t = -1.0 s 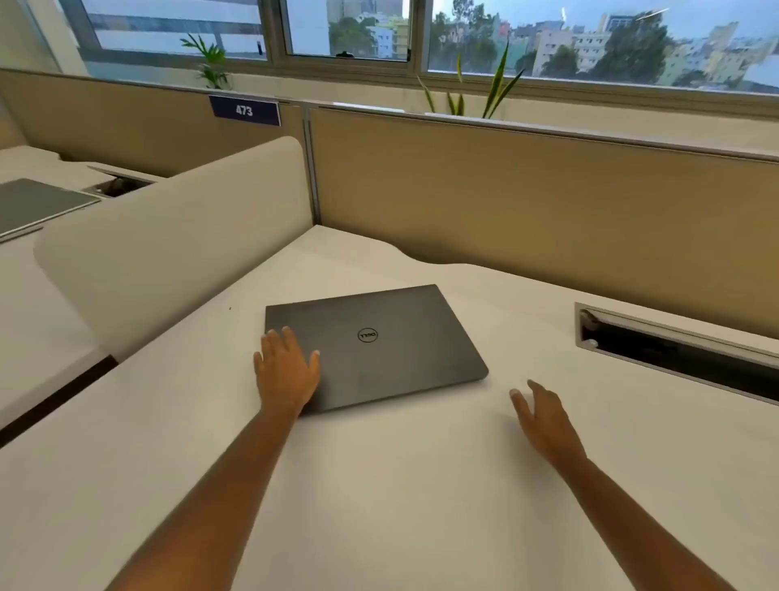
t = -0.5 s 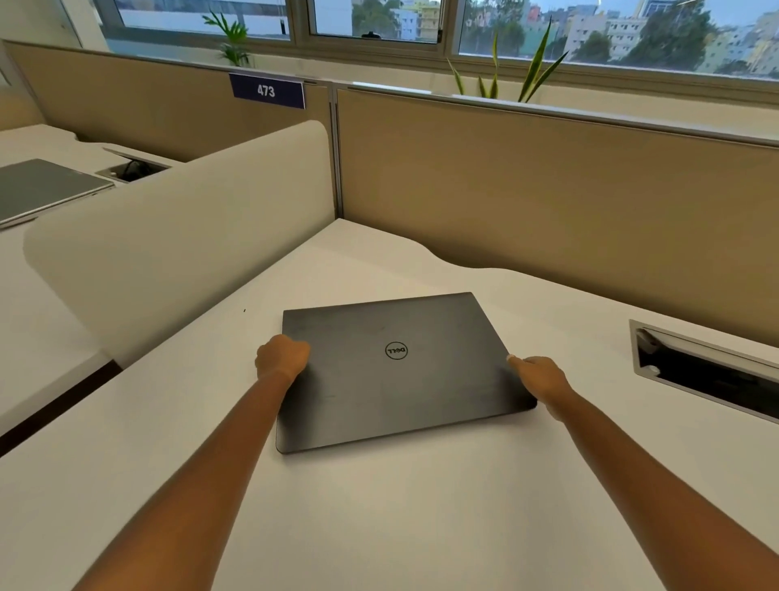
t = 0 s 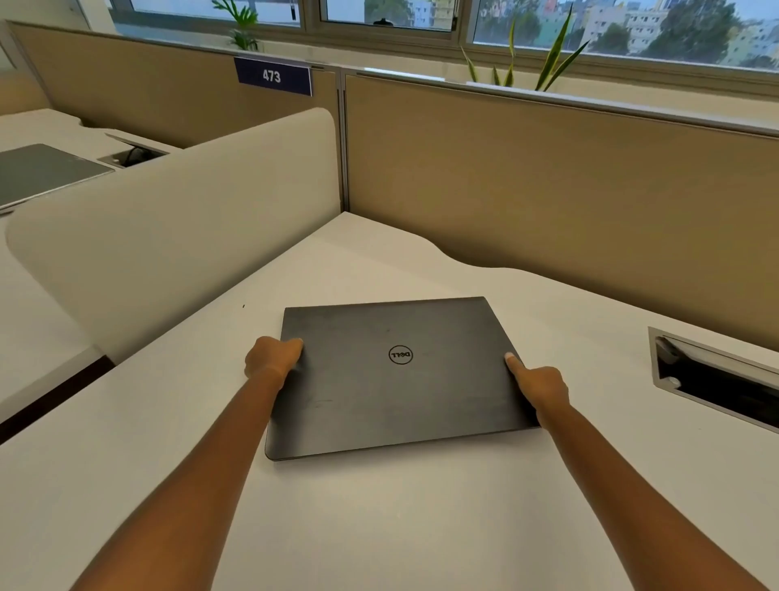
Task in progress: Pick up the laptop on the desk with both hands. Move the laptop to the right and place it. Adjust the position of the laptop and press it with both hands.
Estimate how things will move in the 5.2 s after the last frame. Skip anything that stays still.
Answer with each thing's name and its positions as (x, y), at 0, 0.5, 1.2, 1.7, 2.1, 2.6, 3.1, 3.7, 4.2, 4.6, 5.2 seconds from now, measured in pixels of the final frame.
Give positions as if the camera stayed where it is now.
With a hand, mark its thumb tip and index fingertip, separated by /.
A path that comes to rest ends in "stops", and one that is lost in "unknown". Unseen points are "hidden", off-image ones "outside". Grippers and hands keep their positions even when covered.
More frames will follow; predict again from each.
dark gray Dell laptop: (400, 373) (440, 423) (725, 560) outside outside outside outside outside outside outside outside
left hand: (295, 341)/(287, 360) (326, 379)/(304, 388) (554, 457)/(525, 452) (669, 501)/(646, 496) (665, 498)/(622, 490) (656, 511)/(622, 499) (707, 568)/(651, 524) outside/(707, 585) outside/(708, 580) outside/(688, 546) outside/(664, 528)
right hand: (506, 355)/(518, 386) (558, 405)/(590, 451) outside outside outside outside outside outside outside outside outside

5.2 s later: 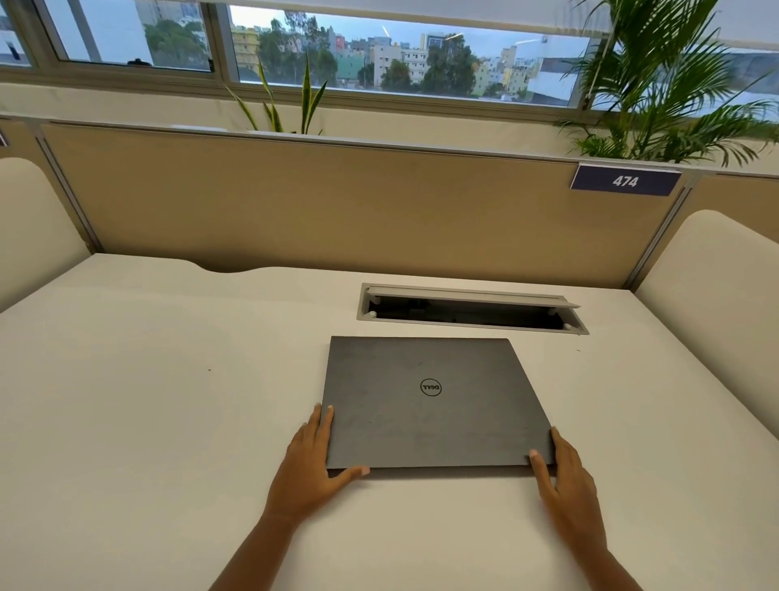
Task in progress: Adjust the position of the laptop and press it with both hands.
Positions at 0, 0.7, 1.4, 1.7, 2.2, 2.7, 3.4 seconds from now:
left hand: (367, 466)/(325, 400) (362, 462)/(323, 398) (357, 457)/(323, 390) (360, 457)/(324, 391) (371, 447)/(338, 388) (413, 440)/(386, 398) (416, 453)/(389, 399)
right hand: (535, 456)/(553, 433) (539, 452)/(555, 435) (539, 455)/(555, 443) (538, 452)/(554, 440) (523, 444)/(548, 427) (465, 438)/(482, 408) (465, 442)/(480, 414)

